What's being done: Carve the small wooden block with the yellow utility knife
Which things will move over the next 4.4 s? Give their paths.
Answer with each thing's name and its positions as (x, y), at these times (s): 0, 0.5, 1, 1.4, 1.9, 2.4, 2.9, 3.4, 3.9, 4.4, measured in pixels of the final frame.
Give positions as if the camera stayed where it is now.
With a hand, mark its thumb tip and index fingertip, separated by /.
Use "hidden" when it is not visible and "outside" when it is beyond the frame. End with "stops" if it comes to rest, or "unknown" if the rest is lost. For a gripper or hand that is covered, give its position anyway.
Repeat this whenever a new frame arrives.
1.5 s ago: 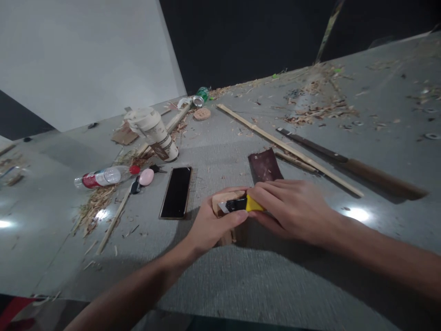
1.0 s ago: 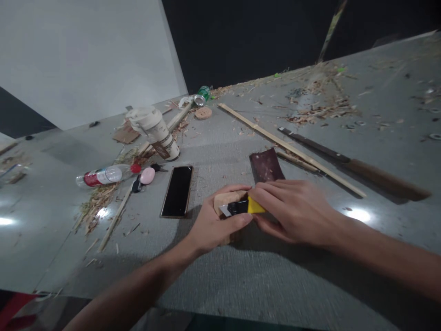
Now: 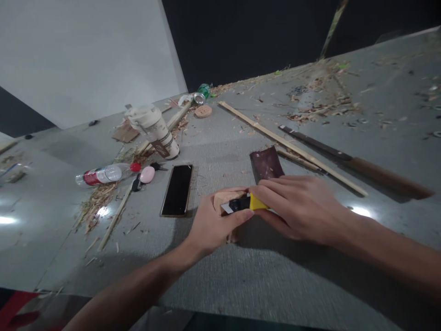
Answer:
small wooden block: (230, 210) (228, 210) (229, 211) (224, 204) (223, 206) (223, 205) (221, 195) (227, 192) (232, 190) (237, 189)
yellow utility knife: (254, 201) (251, 203) (266, 178) (255, 198) (253, 198) (250, 198) (249, 203) (251, 193) (256, 192) (252, 201)
left hand: (255, 211)/(251, 193) (252, 210)/(250, 195) (249, 202)/(244, 191) (247, 205)/(241, 187) (248, 204)/(242, 189) (245, 201)/(237, 188) (247, 204)/(243, 194) (243, 202)/(246, 203) (244, 213)/(224, 180) (250, 220)/(233, 178)
right hand: (255, 207)/(256, 201) (249, 210)/(253, 205) (263, 185)/(266, 181) (252, 204)/(257, 201) (249, 205)/(255, 200) (247, 203)/(256, 203) (244, 212)/(252, 213) (248, 199)/(254, 199) (253, 198)/(254, 192) (248, 208)/(248, 199)

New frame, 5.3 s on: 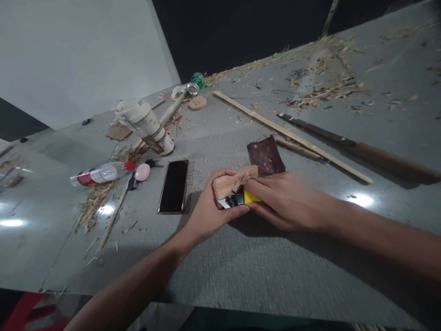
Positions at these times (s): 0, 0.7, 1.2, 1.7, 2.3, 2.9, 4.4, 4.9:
small wooden block: (234, 184) (231, 186) (231, 186) (231, 184) (231, 187) (227, 189) (241, 174) (235, 172)
yellow utility knife: (249, 197) (246, 195) (245, 194) (248, 195) (248, 195) (252, 184) (283, 149) (300, 148)
left hand: (253, 210)/(235, 176) (248, 206)/(232, 176) (245, 201)/(230, 176) (248, 207)/(229, 173) (247, 204)/(231, 177) (240, 196)/(230, 177) (228, 168)/(233, 159) (220, 168)/(224, 160)
right hand: (250, 206)/(251, 199) (246, 199)/(249, 196) (242, 198)/(249, 194) (247, 202)/(246, 193) (247, 200)/(252, 196) (247, 190)/(256, 188) (276, 151)/(275, 164) (295, 151)/(283, 161)

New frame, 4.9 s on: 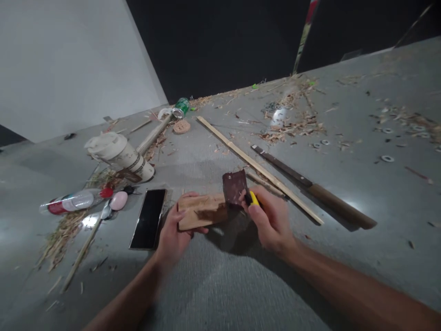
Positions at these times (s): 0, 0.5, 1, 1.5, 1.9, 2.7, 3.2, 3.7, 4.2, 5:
small wooden block: (203, 211) (198, 216) (219, 234) (203, 222) (212, 212) (219, 220) stops
yellow utility knife: (254, 199) (246, 212) (284, 204) (279, 209) (278, 212) (269, 222) (270, 223) (252, 225) stops
left hand: (187, 209)/(195, 196) (187, 213)/(193, 196) (210, 242)/(198, 207) (204, 220)/(200, 197) (201, 214)/(202, 190) (211, 219)/(216, 199) (213, 219)/(217, 200) (219, 221)/(218, 201) (219, 224)/(212, 193) (220, 226)/(211, 193)
right hand: (247, 204)/(241, 208) (237, 214)/(233, 216) (266, 209)/(275, 217) (263, 211)/(273, 217) (259, 215)/(274, 220) (252, 225)/(265, 226) (252, 226)/(267, 229) (244, 233)/(247, 218) (250, 231)/(250, 219) (249, 230)/(250, 215)

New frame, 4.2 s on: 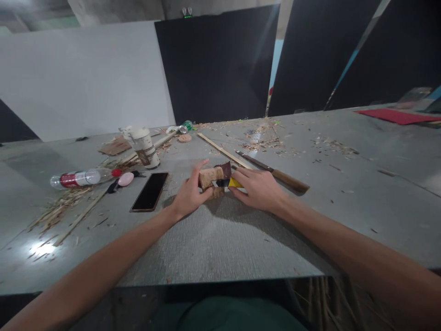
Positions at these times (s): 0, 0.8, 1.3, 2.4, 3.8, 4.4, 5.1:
small wooden block: (212, 180) (212, 182) (212, 181) (212, 181) (208, 183) (208, 185) (205, 190)
yellow utility knife: (234, 183) (234, 183) (233, 183) (233, 183) (232, 186) (232, 186) (225, 181)
left hand: (210, 188)/(208, 161) (211, 188)/(207, 161) (211, 188)/(207, 161) (211, 188)/(207, 161) (221, 193)/(224, 176) (222, 193)/(222, 175) (217, 186)/(216, 180)
right hand: (232, 187)/(233, 183) (232, 186)/(233, 181) (232, 186)/(233, 180) (232, 186)/(233, 181) (230, 190)/(227, 182) (230, 190)/(225, 181) (222, 186)/(227, 183)

